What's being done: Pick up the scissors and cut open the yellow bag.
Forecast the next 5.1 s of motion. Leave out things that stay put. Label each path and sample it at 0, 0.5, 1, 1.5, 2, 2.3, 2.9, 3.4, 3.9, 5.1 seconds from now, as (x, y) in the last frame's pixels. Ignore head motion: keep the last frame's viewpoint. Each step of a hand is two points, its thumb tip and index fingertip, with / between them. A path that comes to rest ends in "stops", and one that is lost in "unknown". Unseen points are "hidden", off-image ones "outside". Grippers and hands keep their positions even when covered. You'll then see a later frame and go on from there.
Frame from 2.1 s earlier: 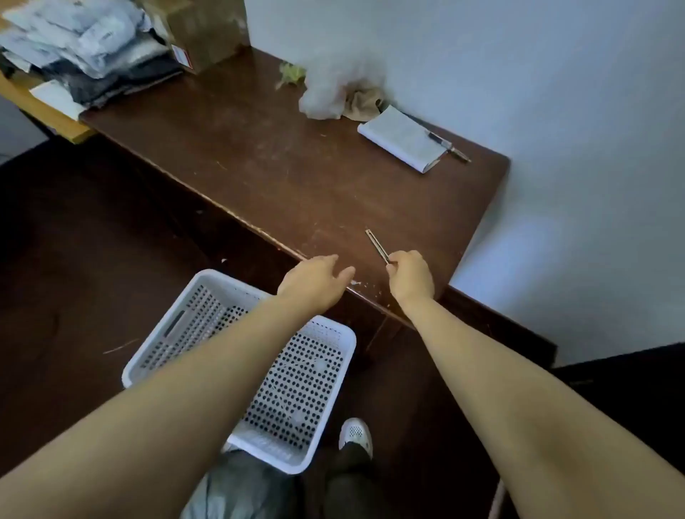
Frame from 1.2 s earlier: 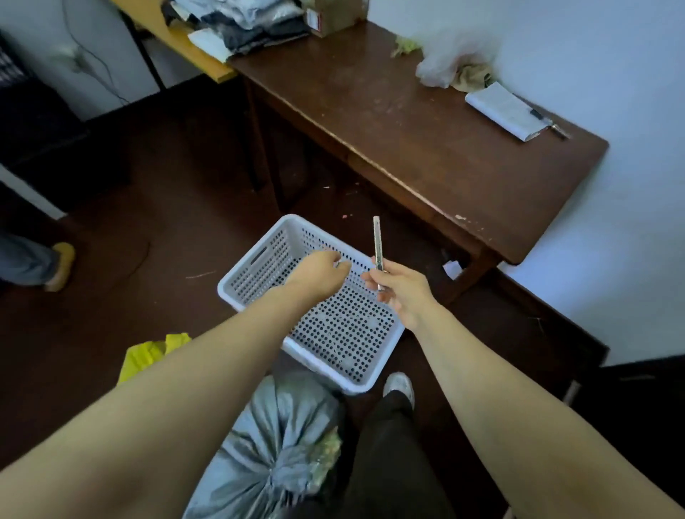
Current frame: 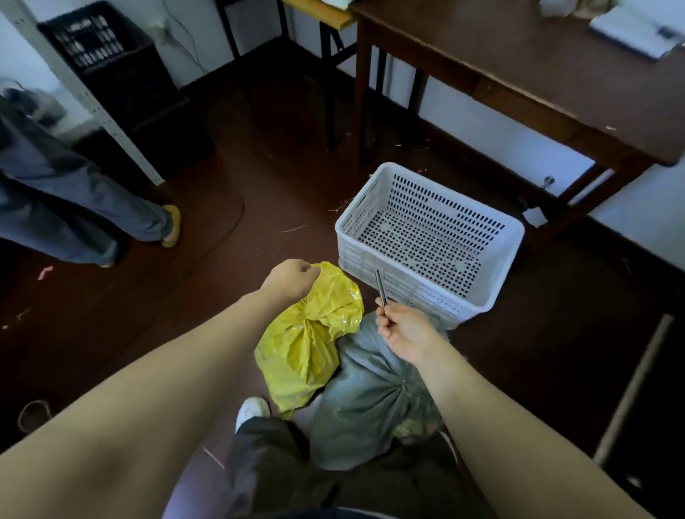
silver utility knife: (383, 296) (285, 314) (305, 346) (354, 320) (347, 285) (333, 274) (328, 271) (326, 270) (324, 269) (319, 277)
yellow woven bag: (305, 340) (305, 340) (305, 340) (302, 333) (302, 310) (303, 294) (304, 293) (302, 293) stops
left hand: (315, 268)/(313, 283) (243, 272)/(235, 282) (272, 320)/(288, 311) (312, 304)/(332, 317) (324, 273)/(332, 265) (310, 260)/(321, 247) (321, 258)/(325, 243) (316, 254)/(314, 245) (317, 255)/(322, 245) (312, 270)/(319, 256)
right hand: (382, 313)/(376, 306) (277, 328)/(272, 320) (294, 355)/(293, 348) (345, 321)/(345, 316) (341, 286)/(338, 283) (329, 277)/(327, 273) (330, 270)/(324, 276) (327, 266)/(323, 266) (327, 267)/(321, 271) (318, 273)/(315, 270)

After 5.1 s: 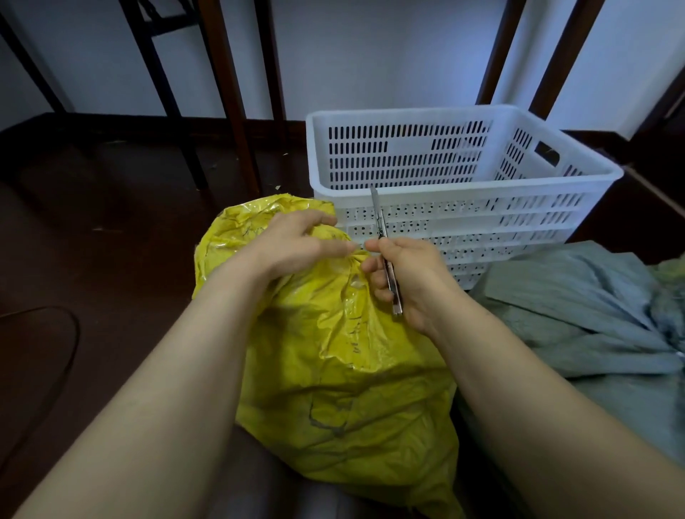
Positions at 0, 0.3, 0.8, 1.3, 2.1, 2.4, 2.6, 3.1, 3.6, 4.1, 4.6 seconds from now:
silver utility knife: (385, 251) (377, 249) (385, 286) (390, 288) (364, 281) (360, 275) (360, 276) (357, 277) (353, 284) stops
left hand: (355, 249)/(340, 224) (341, 212)/(331, 216) (335, 202)/(325, 202) (335, 201)/(325, 203) (328, 205)/(325, 203) (326, 205)/(325, 204) (326, 204)/(322, 204) (324, 206)/(318, 205) (321, 209)/(317, 207) (359, 223)/(349, 224) (339, 221)/(344, 221)
right hand: (378, 244)/(362, 246) (377, 239)/(356, 262) (379, 268)/(366, 291) (380, 274)/(372, 295) (350, 279)/(354, 296) (352, 271)/(355, 286) (354, 271)/(357, 287) (353, 270)/(354, 281) (349, 278)/(347, 284) (348, 286)/(343, 294) (348, 285)/(343, 291)

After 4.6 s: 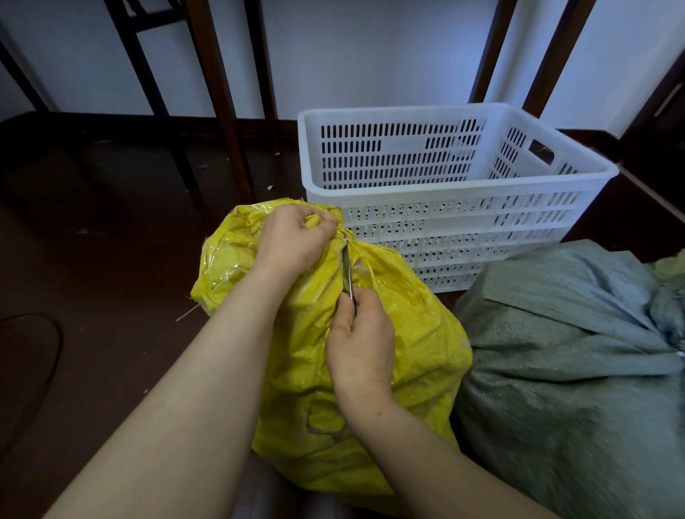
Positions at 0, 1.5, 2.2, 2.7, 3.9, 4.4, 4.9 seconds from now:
silver utility knife: (350, 291) (411, 207) (378, 242) (381, 239) (445, 222) (416, 231) (451, 182)
yellow woven bag: (326, 358) (352, 359) (348, 362) (347, 358) (364, 338) (352, 345) (374, 301)
thin white string: (347, 241) hidden hidden hidden hidden (347, 228) (359, 128)
left hand: (333, 222)/(339, 222) (337, 229)/(343, 228) (341, 218)/(348, 217) (324, 257)/(347, 212) (356, 241)/(363, 223) (332, 227)/(331, 201) (352, 114)/(345, 97)
right hand: (343, 289)/(338, 295) (404, 206)/(396, 223) (335, 266)/(353, 258) (341, 261)/(359, 255) (423, 235)/(419, 230) (373, 235)/(392, 252) (419, 179)/(426, 203)

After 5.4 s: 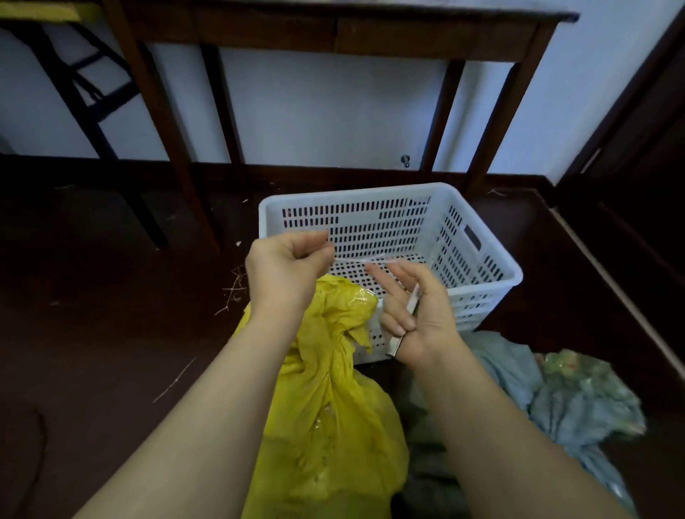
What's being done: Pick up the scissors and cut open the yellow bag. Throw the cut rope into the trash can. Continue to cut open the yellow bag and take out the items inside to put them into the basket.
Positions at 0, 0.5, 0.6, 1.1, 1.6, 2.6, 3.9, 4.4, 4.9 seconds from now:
silver utility knife: (407, 316) outside outside hidden hidden hidden outside (429, 360) (374, 387)
thin white string: (348, 263) outside outside hidden hidden hidden hidden hidden hidden
left hand: (332, 250)/(325, 235) (662, 255)/outside outside unknown
right hand: (390, 264)/(384, 268) outside outside unknown

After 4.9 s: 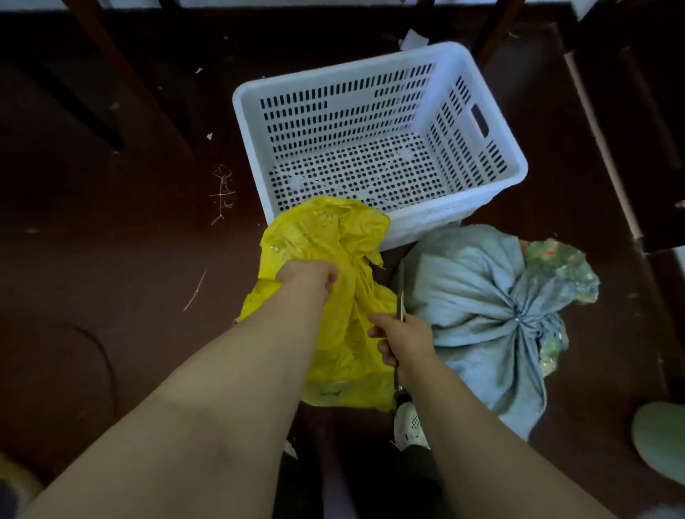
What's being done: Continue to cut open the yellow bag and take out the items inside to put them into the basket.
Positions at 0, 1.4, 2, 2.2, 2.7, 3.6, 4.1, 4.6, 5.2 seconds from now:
silver utility knife: (400, 319) (427, 282) (422, 324) (417, 337) (418, 350) (411, 336) (424, 338) (419, 345) (426, 341)
yellow woven bag: (337, 310) (335, 313) (325, 324) (332, 328) (337, 337) (338, 330) (343, 336) stops
left hand: (330, 264)/(322, 270) (289, 306)/(284, 277) (389, 345)/(401, 314) (362, 339)/(371, 329) (364, 352)/(387, 330) (343, 337)/(339, 360) (383, 360)/(388, 327) (368, 358)/(381, 350) (381, 343)/(375, 330)
right hand: (373, 321)/(374, 324) (400, 278)/(412, 287) (394, 310)/(402, 319) (412, 313)/(389, 325) (398, 332)/(394, 344) (376, 339)/(385, 339) (386, 335)/(395, 333) (382, 341)/(396, 345) (393, 331)/(401, 342)

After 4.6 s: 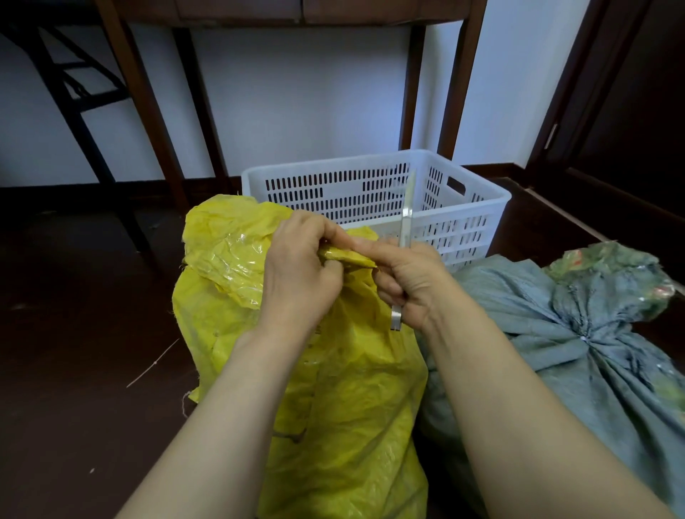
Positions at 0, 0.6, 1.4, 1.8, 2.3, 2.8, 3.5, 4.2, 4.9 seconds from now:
silver utility knife: (405, 244) (413, 239) (407, 246) (400, 230) (415, 215) (406, 236) (416, 241) (421, 221) (408, 236)
yellow woven bag: (326, 364) (324, 365) (326, 359) (325, 350) (327, 339) (324, 340) (321, 344) stops
left hand: (330, 263)/(346, 239) (349, 242)/(337, 215) (341, 229)/(344, 240) (362, 205)/(364, 207) (336, 185)/(335, 193) (360, 224)/(352, 191) (352, 240)/(358, 225) (337, 239)/(337, 225) (325, 236)/(331, 222)
right hand: (350, 238)/(373, 253) (366, 231)/(379, 245) (363, 246)/(369, 262) (358, 221)/(361, 241) (365, 207)/(371, 229) (366, 251)/(367, 262) (398, 182)/(371, 237) (410, 225)/(413, 225) (400, 242)/(399, 245)

